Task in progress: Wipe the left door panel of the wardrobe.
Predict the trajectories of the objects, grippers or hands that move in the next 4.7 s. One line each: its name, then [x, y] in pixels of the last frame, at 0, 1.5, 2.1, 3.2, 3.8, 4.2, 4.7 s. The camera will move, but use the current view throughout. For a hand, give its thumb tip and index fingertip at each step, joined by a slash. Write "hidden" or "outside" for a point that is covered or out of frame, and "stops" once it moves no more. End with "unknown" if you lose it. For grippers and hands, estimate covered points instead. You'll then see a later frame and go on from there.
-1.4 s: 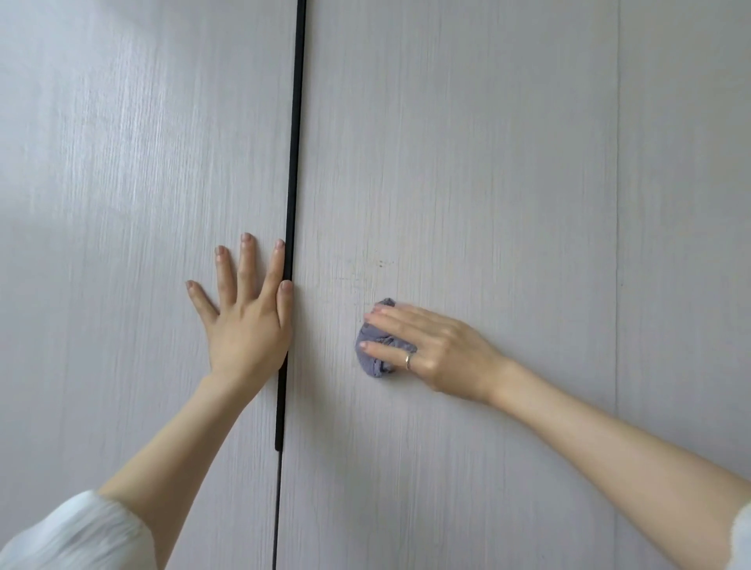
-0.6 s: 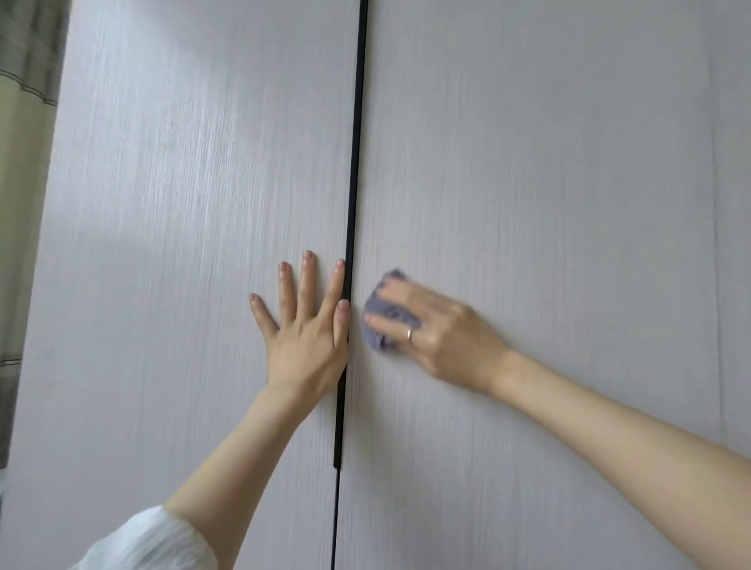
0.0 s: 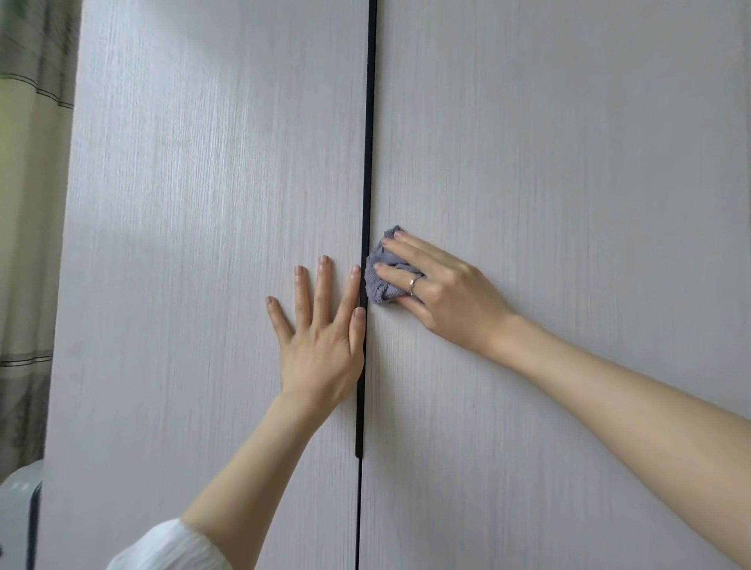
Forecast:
purple cleaning cloth: [391, 266] [516, 359] [575, 457] [682, 368] [710, 302] [705, 565] [711, 521]
left hand: [357, 310]/[347, 265] [356, 387]/[343, 340] [354, 385]/[343, 340] [355, 390]/[344, 344] [354, 391]/[344, 346] [354, 408]/[345, 363] [354, 469]/[342, 419]
right hand: [398, 288]/[383, 265] [506, 362]/[522, 350] [562, 457]/[574, 444] [685, 381]/[683, 348] [714, 309]/[716, 277] outside/[699, 534] [715, 531]/[722, 501]

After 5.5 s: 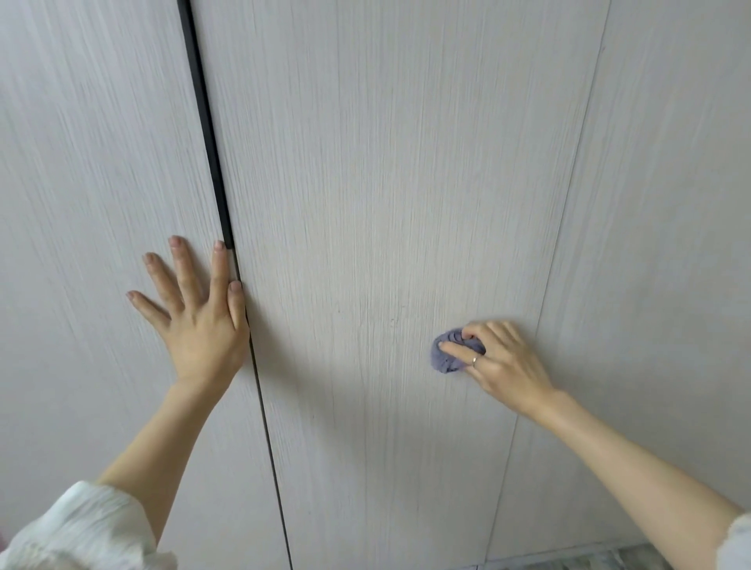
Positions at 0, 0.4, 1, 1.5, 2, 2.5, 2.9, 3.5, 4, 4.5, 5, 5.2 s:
purple cleaning cloth: [455, 350] [411, 341] [380, 338] [342, 340] [286, 295] [276, 372] [288, 289] [310, 333] [340, 360] [379, 374] [389, 392] [406, 355]
left hand: [232, 285]/[214, 243] [233, 286]/[213, 244] [233, 286]/[214, 244] [231, 290]/[216, 247] [229, 299]/[218, 257] [224, 318]/[216, 277] [225, 341]/[210, 302] [229, 371]/[216, 335] [235, 407]/[211, 376] [241, 407]/[209, 381] stops
right hand: [459, 350]/[443, 333] [414, 335]/[400, 327] [385, 333]/[369, 320] [342, 332]/[331, 324] [292, 294]/[281, 279] [287, 365]/[268, 362] [290, 296]/[282, 272] [314, 341]/[302, 319] [346, 362]/[333, 348] [381, 375]/[373, 359] [390, 392]/[380, 378] [404, 361]/[405, 341]

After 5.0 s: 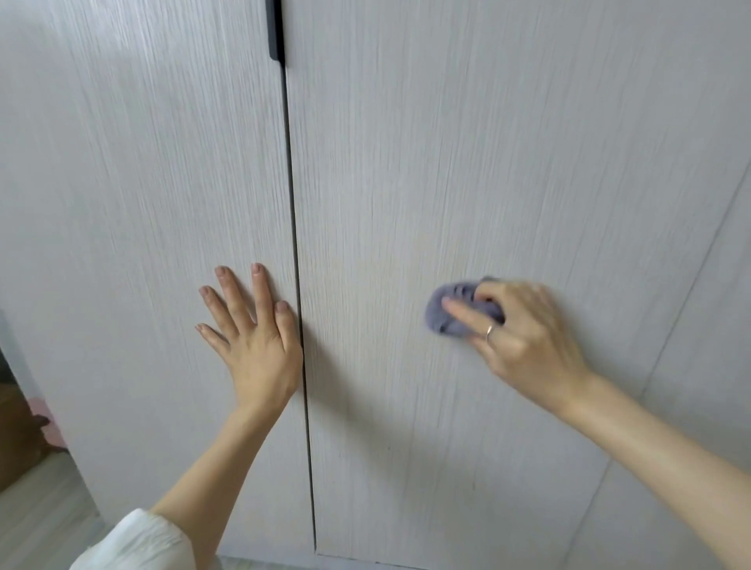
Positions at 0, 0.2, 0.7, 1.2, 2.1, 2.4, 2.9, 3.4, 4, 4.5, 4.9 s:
purple cleaning cloth: [461, 308] [492, 259] [563, 273] [616, 249] [594, 386] [564, 434] [534, 458] [498, 476] [453, 474] [423, 445] [426, 378]
left hand: [278, 306]/[247, 264] [279, 307]/[250, 266] [280, 308]/[248, 271] [282, 312]/[252, 274] [294, 361]/[271, 324] [294, 388]/[270, 353] [295, 389]/[267, 356] [296, 390]/[267, 356] [296, 389]/[267, 355] [296, 391]/[268, 355] [294, 395]/[268, 358]
right hand: [463, 308]/[450, 289] [487, 268]/[494, 236] [562, 279]/[561, 254] [610, 246]/[631, 215] [594, 401]/[594, 374] [577, 443]/[565, 421] [541, 443]/[558, 454] [494, 462]/[501, 468] [446, 457]/[451, 458] [416, 433]/[416, 438] [425, 364]/[448, 365]

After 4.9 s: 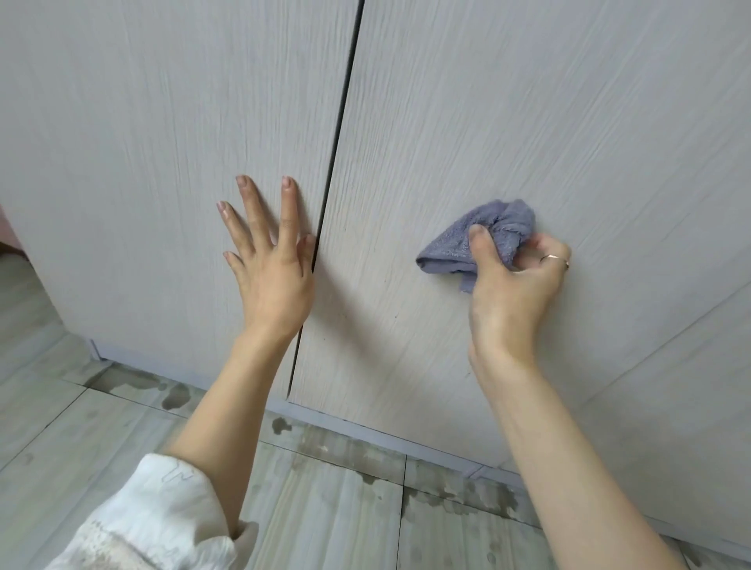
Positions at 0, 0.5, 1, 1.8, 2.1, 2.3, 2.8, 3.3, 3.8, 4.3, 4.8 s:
purple cleaning cloth: [478, 241] [383, 295] [356, 263] [345, 267] [322, 363] [325, 317] [343, 356] [418, 346] [464, 406] [481, 422] [506, 452]
left hand: [303, 233]/[280, 177] [303, 232]/[276, 176] [304, 231]/[273, 182] [296, 229]/[266, 183] [294, 231]/[267, 186] [285, 248]/[259, 209] [281, 273]/[250, 238] [283, 281]/[252, 250] stops
right hand: [480, 225]/[514, 228] [401, 293]/[384, 281] [369, 265]/[352, 240] [357, 271]/[349, 239] [337, 354]/[327, 354] [351, 312]/[326, 294] [366, 349]/[343, 336] [438, 347]/[420, 327] [463, 402]/[485, 403] [489, 411]/[501, 428] [511, 445]/[512, 447]

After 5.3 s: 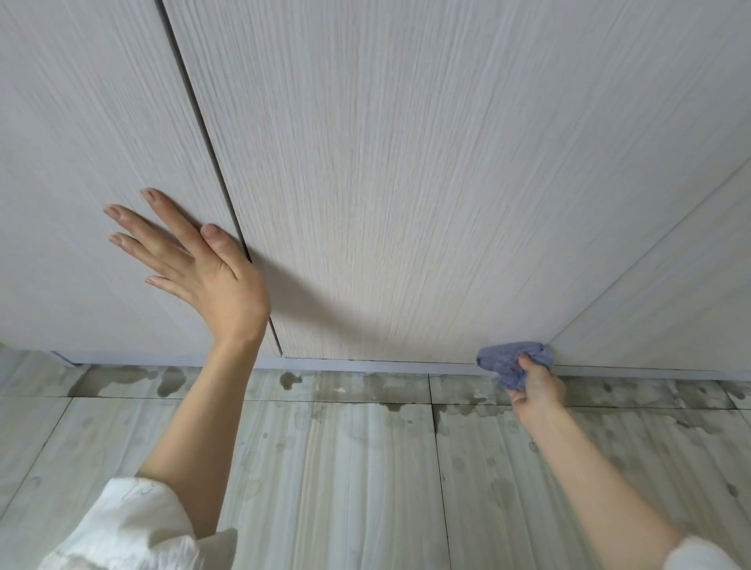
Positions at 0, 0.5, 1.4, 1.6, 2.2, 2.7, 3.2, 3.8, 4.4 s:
purple cleaning cloth: [513, 362] [473, 363] [386, 340] [371, 357] [332, 343] [296, 342] [288, 364] [316, 368] [446, 373]
left hand: [198, 223]/[143, 199] [197, 226]/[142, 202] [203, 230]/[145, 203] [203, 228]/[146, 203] [205, 230]/[148, 203] [206, 228]/[148, 200] [206, 229]/[150, 203] [207, 230]/[152, 207] [206, 236]/[155, 214]
right hand: [515, 355]/[520, 355] [480, 359]/[481, 355] [386, 346]/[383, 334] [377, 366]/[371, 352] [340, 351]/[334, 337] [297, 346]/[294, 338] [300, 375]/[286, 358] [324, 373]/[317, 364] [452, 384]/[443, 360]

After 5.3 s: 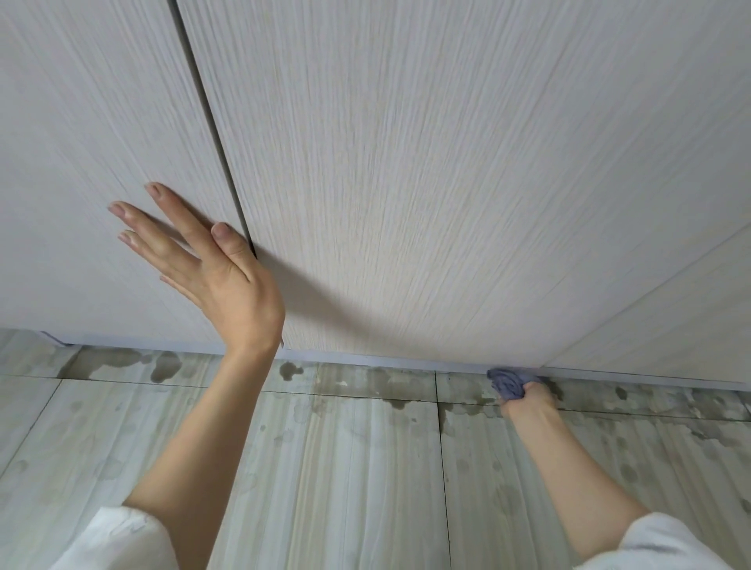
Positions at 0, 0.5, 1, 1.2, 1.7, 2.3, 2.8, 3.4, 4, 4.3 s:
purple cleaning cloth: [508, 383] [382, 391] [372, 376] [377, 383] [406, 365] [443, 426] [381, 384] [397, 386] [391, 401] [392, 404]
left hand: [211, 223]/[153, 199] [259, 327]/[230, 281] [350, 340]/[368, 359] [354, 367]/[365, 342] [312, 362]/[340, 336] [414, 396]/[423, 380] [386, 335]/[371, 329] [338, 338]/[355, 330] [378, 375]/[339, 386] [355, 353]/[357, 368]
right hand: [493, 385]/[499, 382] [388, 389]/[392, 389] [371, 373]/[381, 360] [385, 381]/[398, 375] [474, 353]/[452, 348] [464, 374]/[450, 365] [444, 335]/[446, 335] [441, 354]/[431, 337] [429, 361]/[431, 364] [401, 382]/[394, 366]

